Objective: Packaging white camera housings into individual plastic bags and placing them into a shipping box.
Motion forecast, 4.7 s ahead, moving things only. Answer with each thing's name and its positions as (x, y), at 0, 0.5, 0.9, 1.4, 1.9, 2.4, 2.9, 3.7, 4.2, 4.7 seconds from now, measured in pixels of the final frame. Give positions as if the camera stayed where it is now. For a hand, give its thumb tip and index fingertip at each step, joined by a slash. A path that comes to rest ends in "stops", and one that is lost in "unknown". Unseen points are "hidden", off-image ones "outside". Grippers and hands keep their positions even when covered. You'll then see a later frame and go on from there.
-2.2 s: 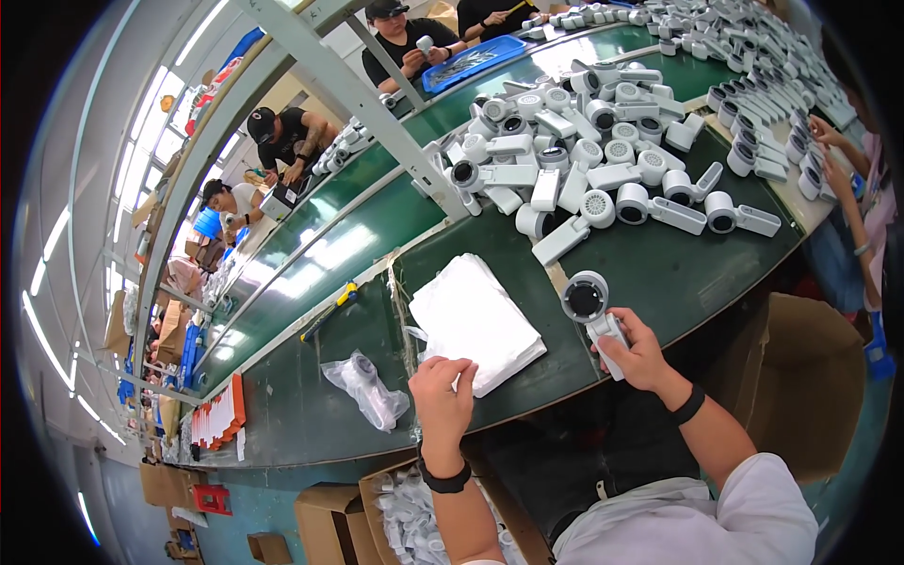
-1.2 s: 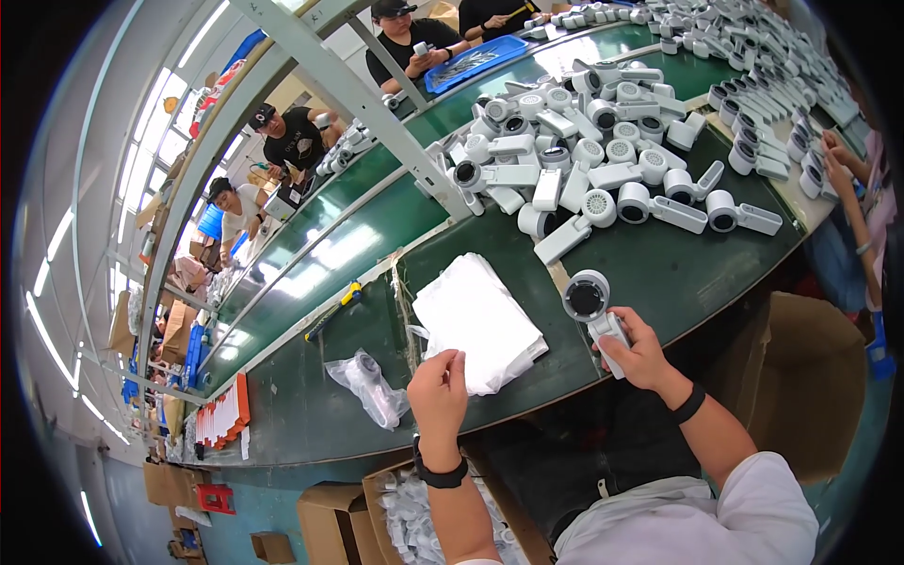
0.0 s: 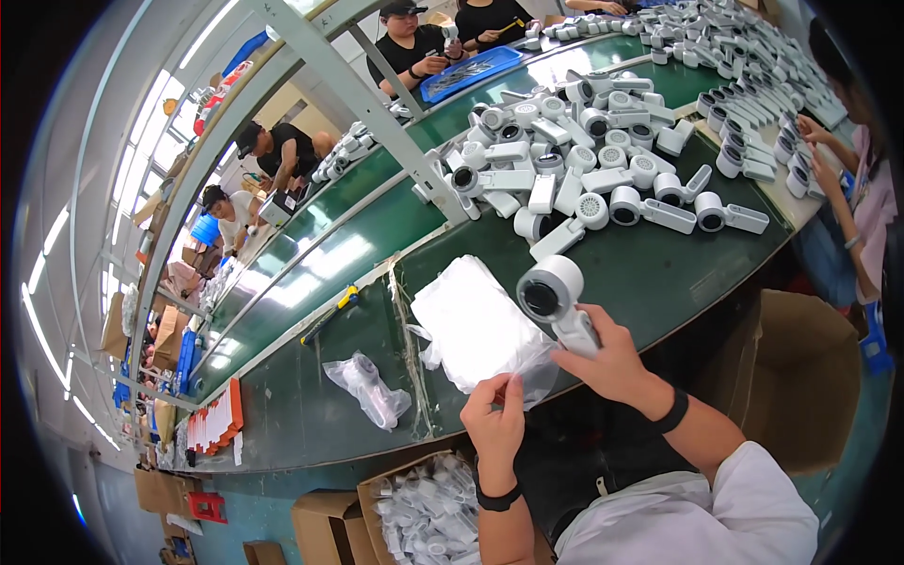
white camera housing: (561, 305) (564, 400) (554, 387) (543, 362) (546, 351) (507, 382) (328, 432) (348, 401) stops
white camera housing: (569, 232) (569, 232) (569, 232) (569, 232) (569, 232) (569, 232) (569, 232) (569, 232) (575, 224) (570, 252)
clear plastic bag: (520, 364) (516, 359) (520, 369) (534, 355) (549, 352) (515, 381) (327, 429) (345, 400) stops
left hand: (514, 378)/(508, 377) (511, 374)/(508, 373) (511, 384)/(507, 380) (561, 395)/(557, 389) (580, 419)/(579, 413) (528, 410)/(522, 383) (362, 451)/(342, 446) (431, 393)/(433, 392) (439, 390)/(443, 392) (444, 392)/(435, 389)
right hand: (564, 350)/(575, 310) (587, 409)/(569, 345) (566, 397)/(549, 354) (561, 383)/(570, 327) (557, 364)/(556, 345) (552, 371)/(551, 364) (563, 356)/(564, 354) (562, 317)/(565, 300) (538, 249)/(557, 231) (583, 284)/(583, 258)

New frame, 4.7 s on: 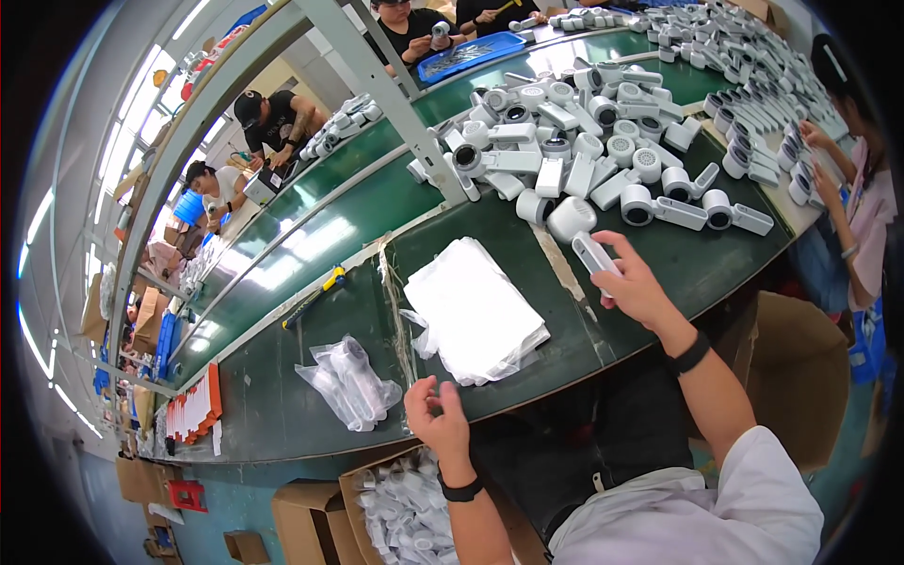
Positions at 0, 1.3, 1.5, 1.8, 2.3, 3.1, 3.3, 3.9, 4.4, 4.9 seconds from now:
white camera housing: (583, 239) (598, 297) (597, 299) (610, 304) (604, 310) (596, 392) (581, 376) (581, 332) (554, 354) (432, 410)
clear plastic bag: hidden (536, 362) (539, 362) (550, 358) (553, 355) (551, 345) (537, 332) (579, 325) (558, 354) (453, 405)
left hand: (442, 381)/(432, 378) (511, 368)/(505, 362) (507, 362)/(502, 355) (517, 363)/(512, 360) (528, 373)/(520, 356) (537, 375)/(530, 357) (525, 377)/(521, 362) (594, 390)/(597, 384) (563, 387)/(556, 363) (473, 434)/(452, 408)
right hand: (595, 273)/(593, 246) (563, 342)/(569, 331) (569, 343)/(573, 330) (582, 343)/(584, 334) (586, 340)/(586, 333) (614, 402)/(576, 343) (599, 389)/(567, 349) (587, 351)/(587, 304) (570, 364)/(567, 329) (582, 379)/(575, 374)

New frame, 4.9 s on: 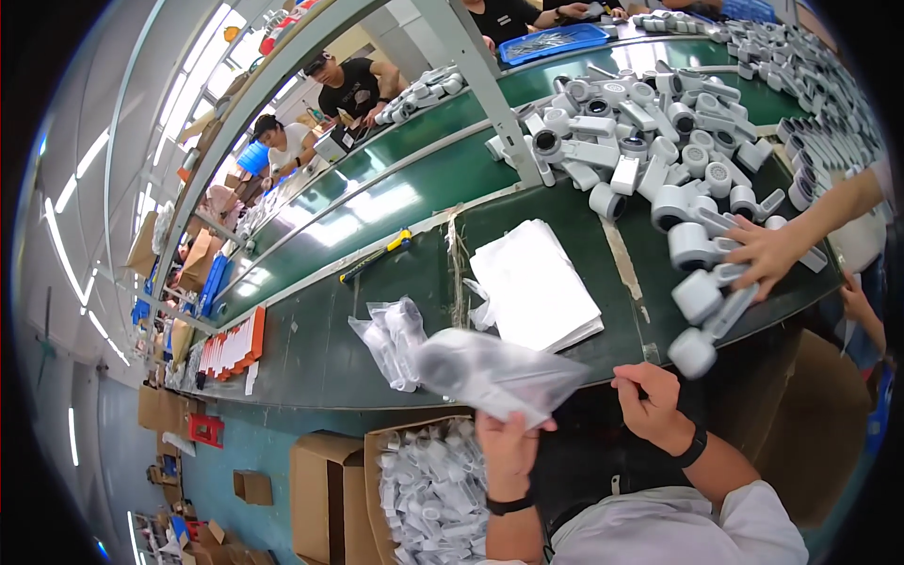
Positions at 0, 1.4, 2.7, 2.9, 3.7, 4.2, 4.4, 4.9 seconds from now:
white camera housing: (480, 379) (390, 347) stops
white camera housing: (709, 335) (663, 302) (662, 301) (660, 303) (632, 356) (615, 391) (601, 386) (594, 343)
clear plastic bag: (501, 377) (387, 346) stops
clear plastic bag: hidden hidden hidden hidden (554, 318) (576, 335) (572, 345) (578, 330)
left hand: (511, 411)/(496, 382) (546, 356)/(538, 340) (540, 330)/(537, 322) (529, 321)/(527, 314) (555, 321)/(550, 312) (568, 352)/(568, 344) (558, 358)/(561, 351) (589, 369)/(589, 364)
right hand: (624, 376)/(618, 370) (698, 309)/(689, 284) (665, 335)/(667, 317) (664, 335)/(666, 318) (647, 382)/(635, 359) (639, 403)/(619, 346) (627, 398)/(597, 351) (612, 369)/(607, 328)

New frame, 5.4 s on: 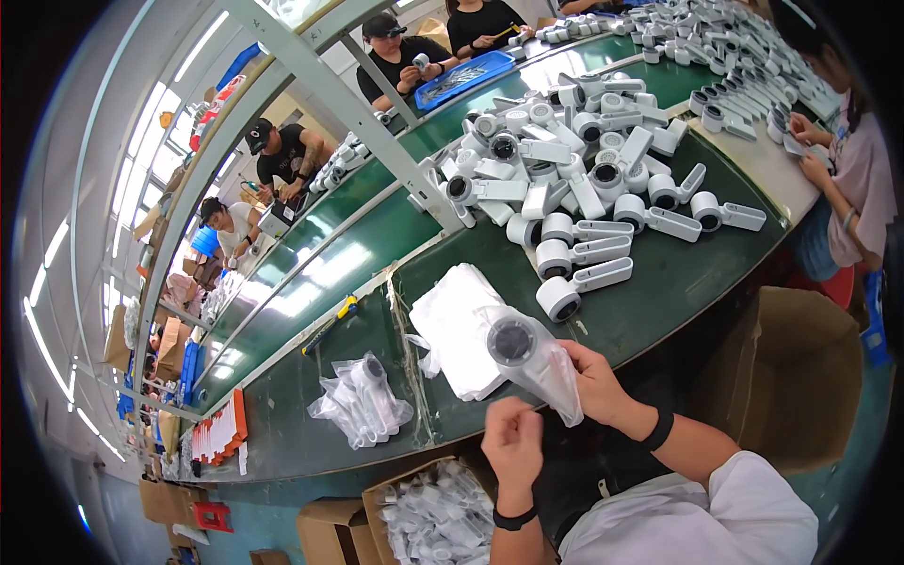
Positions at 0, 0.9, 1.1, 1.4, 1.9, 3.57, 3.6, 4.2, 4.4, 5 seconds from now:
white camera housing: (530, 357) (408, 434) (329, 470) (330, 437) (327, 417) hidden hidden hidden hidden hidden
clear plastic bag: (533, 360) (421, 432) (330, 467) (330, 437) (325, 418) hidden hidden hidden hidden hidden
bunch of bagged camera housings: (362, 401) (362, 401) (362, 401) (362, 401) (356, 400) (356, 548) (365, 553) outside outside outside
left hand: (533, 412)/(526, 398) (450, 453)/(437, 440) (363, 471)/(356, 474) (338, 447)/(334, 459) (374, 408)/(347, 408) (392, 547)/(378, 564) (400, 556)/outside outside outside outside
right hand: (546, 371)/(538, 347) (543, 408)/(536, 407) (551, 382)/(547, 379) (549, 376)/(550, 376) (550, 379)/(552, 379) (560, 375)/(560, 374) (560, 374)/(560, 373) (571, 359)/(573, 357) (578, 350)/(578, 347) (589, 331)/(591, 325)

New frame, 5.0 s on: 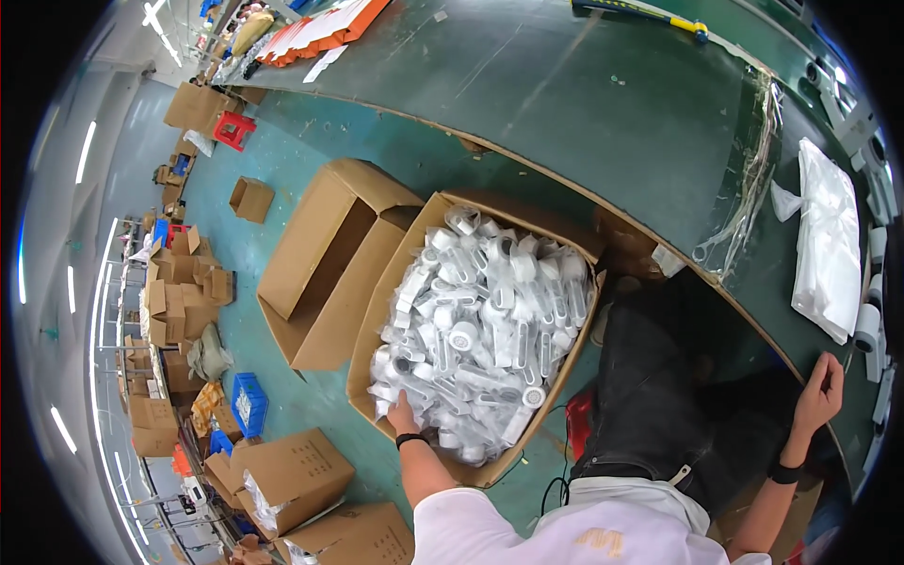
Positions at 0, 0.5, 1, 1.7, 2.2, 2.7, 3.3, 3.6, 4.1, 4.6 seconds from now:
white camera housing: (870, 336) (870, 336) (870, 336) (863, 381) (859, 389) (863, 379) (863, 379) (860, 397) (823, 429) (825, 387)
clear plastic bag: hidden hidden hidden hidden (852, 341) (842, 356) (844, 368) (839, 378) (861, 384) (855, 368)
left hand: (403, 390)/(402, 400) (398, 336)/(392, 329) (803, 314)/(818, 300) (818, 272)/(815, 265) (831, 350)/(826, 339) (825, 335)/(821, 333) (821, 324)/(828, 317) (825, 348)/(826, 339) (842, 374)/(841, 371) (833, 392)/(847, 382)
right hand: (825, 360)/(825, 355) (811, 360)/(810, 362) (863, 382)/(879, 369) (853, 395)/(854, 379) (835, 401)/(846, 376) (839, 381)/(845, 372) (838, 378)/(845, 370) (836, 407)/(843, 389) (810, 446)/(828, 390) (814, 398)/(818, 364)

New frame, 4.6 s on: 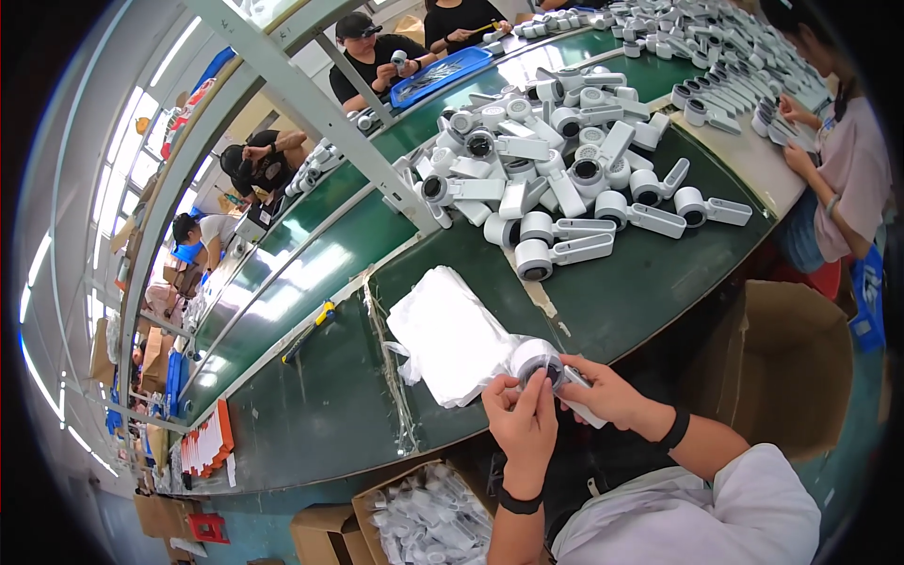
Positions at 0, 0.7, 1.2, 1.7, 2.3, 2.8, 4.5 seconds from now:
white camera housing: (551, 377) (550, 367) (508, 398) (469, 431) (358, 396) stops
white camera housing: (557, 254) (557, 254) (557, 254) (557, 254) (557, 254) (560, 296) (566, 313)
clear plastic bag: (525, 360) (546, 364) (510, 396) (479, 425) (353, 392) (352, 401) (352, 401)
left hand: (544, 382)/(537, 369) (561, 422)/(563, 416) (538, 408)/(538, 388) (498, 446)/(490, 425) (373, 417)/(348, 415) (424, 412)/(404, 404) (465, 362)/(457, 352)
right hand: (559, 389)/(550, 362) (568, 382)/(553, 346) (549, 393)/(538, 380) (556, 405)/(551, 394) (594, 271)/(592, 238) (578, 322)/(573, 306) (576, 337)/(570, 325)

